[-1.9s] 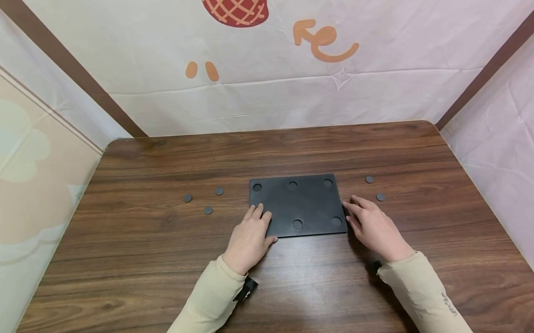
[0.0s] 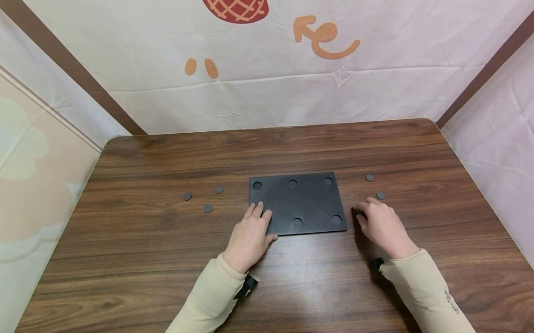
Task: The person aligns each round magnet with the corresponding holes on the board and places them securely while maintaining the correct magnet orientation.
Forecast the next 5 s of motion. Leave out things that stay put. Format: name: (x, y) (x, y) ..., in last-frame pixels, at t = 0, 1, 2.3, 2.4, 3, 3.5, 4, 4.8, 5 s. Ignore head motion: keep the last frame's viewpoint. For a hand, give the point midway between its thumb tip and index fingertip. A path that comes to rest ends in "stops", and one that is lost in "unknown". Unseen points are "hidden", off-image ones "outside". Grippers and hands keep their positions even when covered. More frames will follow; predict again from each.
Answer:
round dark gray magnet: (357, 212) hidden (355, 210) (354, 210) (344, 213) (338, 215) stops
right hand: (345, 212) (351, 210) (342, 210) (342, 210) (334, 214) (329, 216) stops

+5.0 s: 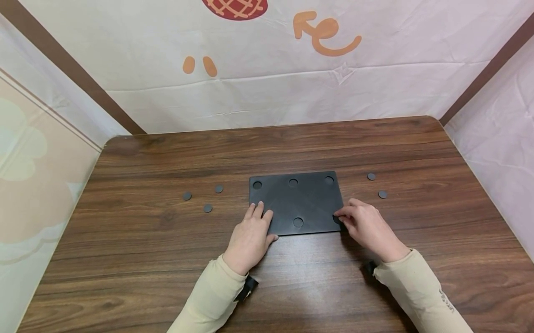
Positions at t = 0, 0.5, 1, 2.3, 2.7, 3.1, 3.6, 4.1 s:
right hand: (327, 217) (327, 217) (327, 218) (327, 217) (329, 213) (336, 208) (345, 203) (352, 201)

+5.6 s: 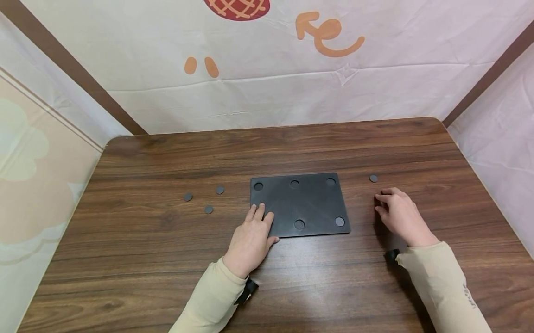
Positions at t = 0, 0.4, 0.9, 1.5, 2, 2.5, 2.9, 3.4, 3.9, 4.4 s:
round dark gray magnet: hidden hidden hidden hidden (377, 197) (369, 196) (363, 195) (357, 191) (349, 187) (341, 186)
right hand: (365, 201) (367, 199) (371, 198) (369, 198) (363, 198) (355, 196) (350, 195) (345, 192) (337, 189) (328, 187)

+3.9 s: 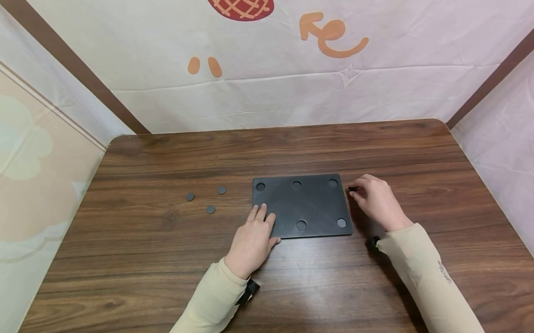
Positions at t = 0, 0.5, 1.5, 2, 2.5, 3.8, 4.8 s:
round dark gray magnet: (351, 189) (343, 187) (333, 184) stops
right hand: (340, 190) (331, 188) (324, 186) (322, 185) (322, 185) (340, 183) (353, 183)

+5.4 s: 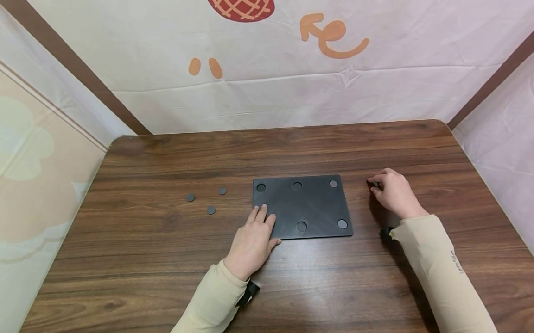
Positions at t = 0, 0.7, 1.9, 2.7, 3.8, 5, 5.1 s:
round dark gray magnet: (375, 184) (374, 185) (365, 187) (353, 188) (334, 186) (315, 182) (313, 182)
right hand: (360, 183) (361, 185) (354, 189) (342, 189) (321, 187) (301, 183) (300, 183)

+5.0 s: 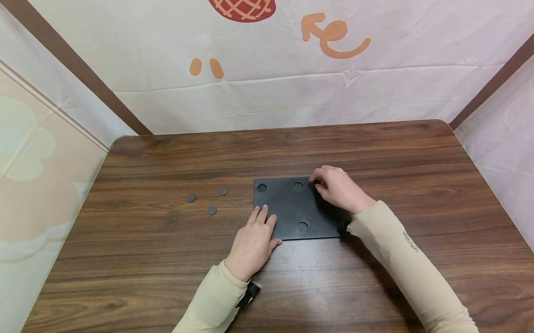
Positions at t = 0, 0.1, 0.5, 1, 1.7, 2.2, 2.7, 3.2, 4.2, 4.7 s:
round dark gray magnet: (316, 182) (314, 182) (307, 183) (300, 185) stops
right hand: (302, 183) (301, 183) (295, 183) (288, 185) (287, 183) (286, 184) (289, 186) (288, 191) (297, 198) (303, 204)

